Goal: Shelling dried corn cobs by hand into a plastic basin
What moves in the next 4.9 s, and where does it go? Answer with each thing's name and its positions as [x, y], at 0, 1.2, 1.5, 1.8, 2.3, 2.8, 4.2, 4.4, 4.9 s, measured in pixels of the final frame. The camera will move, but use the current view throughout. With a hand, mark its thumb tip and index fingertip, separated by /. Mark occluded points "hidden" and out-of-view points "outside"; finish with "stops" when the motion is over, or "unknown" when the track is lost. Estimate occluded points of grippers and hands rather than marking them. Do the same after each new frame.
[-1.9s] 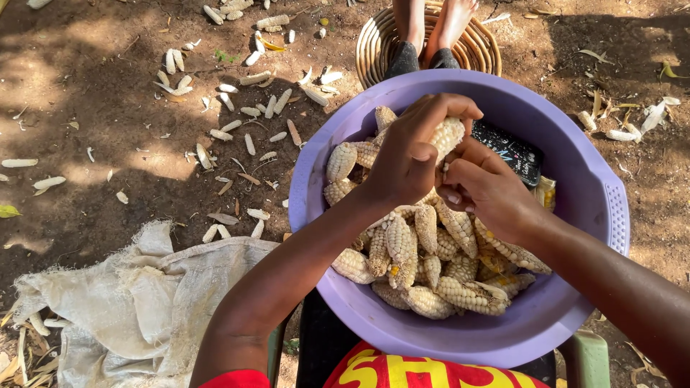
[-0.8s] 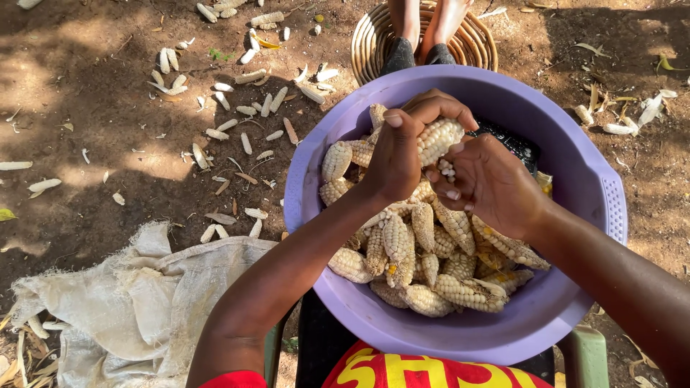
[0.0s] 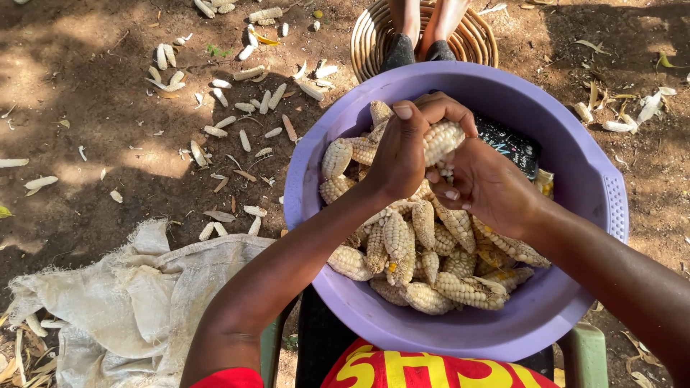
handful of white corn kernels: [446, 170] [442, 178] [442, 177] [442, 176] [437, 176] hidden [443, 182] [444, 184] [447, 188]
left hand: [396, 100]/[475, 131] [390, 88]/[479, 129] [394, 96]/[482, 138] [398, 106]/[474, 137] [386, 90]/[474, 123] [377, 93]/[465, 116] [383, 95]/[462, 118] [384, 93]/[456, 112] [387, 102]/[462, 119]
right hand: [453, 166]/[439, 164] [448, 164]/[432, 168] [439, 185]/[432, 179] [449, 164]/[429, 171] [440, 169]/[445, 177] [439, 177]/[442, 168] [440, 169]/[436, 175] [434, 178]/[427, 190] [438, 174]/[431, 175]

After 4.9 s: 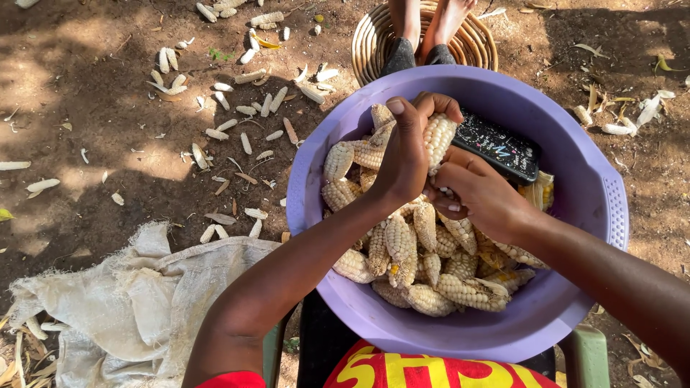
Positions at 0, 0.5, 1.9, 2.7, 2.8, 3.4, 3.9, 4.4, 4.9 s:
left hand: [387, 106]/[460, 123] [384, 106]/[460, 128] [404, 128]/[467, 139] [393, 119]/[465, 142] [393, 119]/[468, 143] [375, 101]/[460, 137] [365, 92]/[453, 127] [383, 105]/[470, 135] [371, 112]/[464, 117]
right hand: [437, 177]/[431, 178] [439, 174]/[431, 177] [443, 179]/[435, 193] [447, 156]/[436, 174] [444, 150]/[436, 174] [454, 138]/[433, 175] [443, 145]/[431, 178] [449, 147]/[431, 174] [431, 172]/[428, 181]

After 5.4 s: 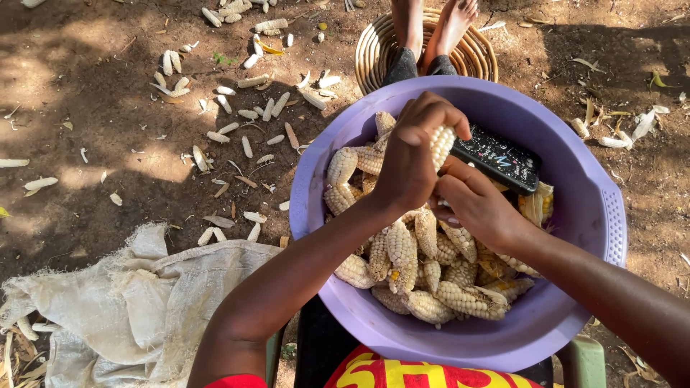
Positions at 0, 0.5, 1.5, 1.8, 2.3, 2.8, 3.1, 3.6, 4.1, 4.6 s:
left hand: [403, 133]/[467, 136] [409, 141]/[485, 114] [375, 126]/[459, 126] [380, 129]/[464, 129] [380, 132]/[467, 131] [392, 128]/[472, 137] [383, 117]/[470, 129] [396, 135]/[480, 132] [396, 123]/[482, 139] [383, 116]/[473, 142]
right hand: [441, 179]/[428, 195] [447, 165]/[431, 182] [434, 168]/[431, 179] [436, 165]/[426, 187] [440, 161]/[424, 186] [440, 172]/[420, 181] [437, 165]/[434, 185] [446, 159]/[432, 186] [446, 183]/[437, 191] [446, 165]/[433, 185]

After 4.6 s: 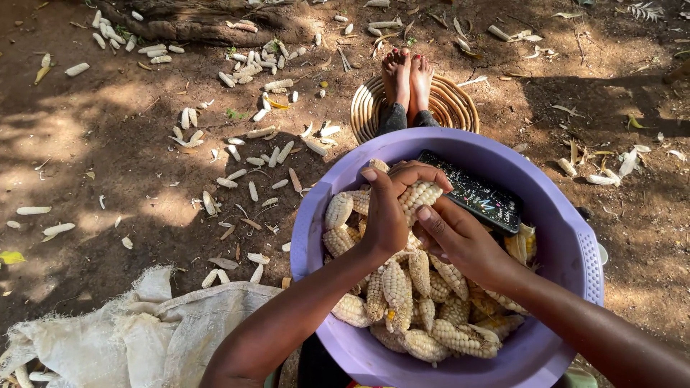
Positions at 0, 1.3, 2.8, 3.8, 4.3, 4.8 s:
white dried corn cob: [419, 198] [406, 199] [407, 208] stops
left hand: [367, 170]/[449, 191] [348, 159]/[436, 185] [355, 183]/[436, 200] [356, 183]/[439, 201] [354, 182]/[443, 196] [355, 176]/[443, 191]
right hand: [429, 211]/[419, 229] [423, 198]/[412, 228] [428, 215]/[413, 226] [428, 211]/[413, 230] [436, 210]/[421, 222] [433, 222]/[416, 221]

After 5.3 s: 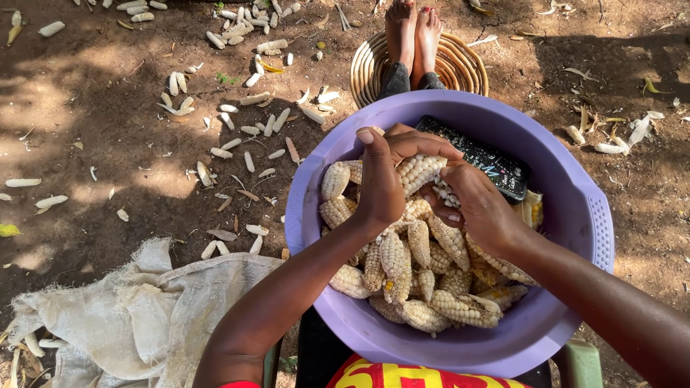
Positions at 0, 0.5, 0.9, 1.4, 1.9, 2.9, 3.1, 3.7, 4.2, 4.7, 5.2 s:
left hand: [368, 134]/[457, 154] [350, 118]/[453, 143] [357, 121]/[454, 146] [363, 119]/[453, 143] [343, 114]/[451, 130] [335, 113]/[429, 149] [336, 113]/[428, 153] [330, 125]/[439, 143] [342, 106]/[426, 146] [336, 111]/[424, 148] [344, 123]/[430, 157]
right hand: [447, 175]/[428, 182] [446, 175]/[435, 175] [447, 185]/[428, 178] [451, 178]/[431, 181] [452, 160]/[431, 176] [451, 162]/[424, 166] [455, 163]/[424, 155] [452, 166]/[425, 170] [450, 172]/[424, 169] [451, 171]/[430, 174] [445, 187]/[424, 176]

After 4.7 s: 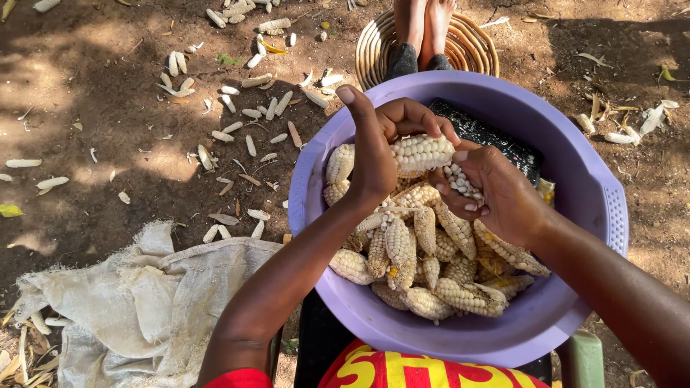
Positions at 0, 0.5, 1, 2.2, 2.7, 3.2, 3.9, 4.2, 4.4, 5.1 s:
white dried corn cob: [419, 154] [426, 155] [428, 157] [428, 158] [429, 155] [427, 156] [428, 157] [432, 156] [432, 155] [441, 157]
left hand: [343, 92]/[435, 133] [351, 105]/[440, 143] [355, 114]/[443, 149] [360, 126]/[444, 157] [361, 123]/[443, 154] [356, 120]/[440, 153] [367, 127]/[444, 152] [372, 139]/[449, 155] [372, 138]/[449, 154] [379, 134]/[453, 154]
right hand: [461, 158]/[439, 161] [454, 175]/[432, 164] [461, 169]/[438, 160] [461, 169]/[433, 162] [463, 168]/[432, 163] [461, 163]/[432, 163] [462, 162]/[432, 170] [450, 182]/[431, 175] [465, 165]/[432, 168] [452, 185]/[436, 176]

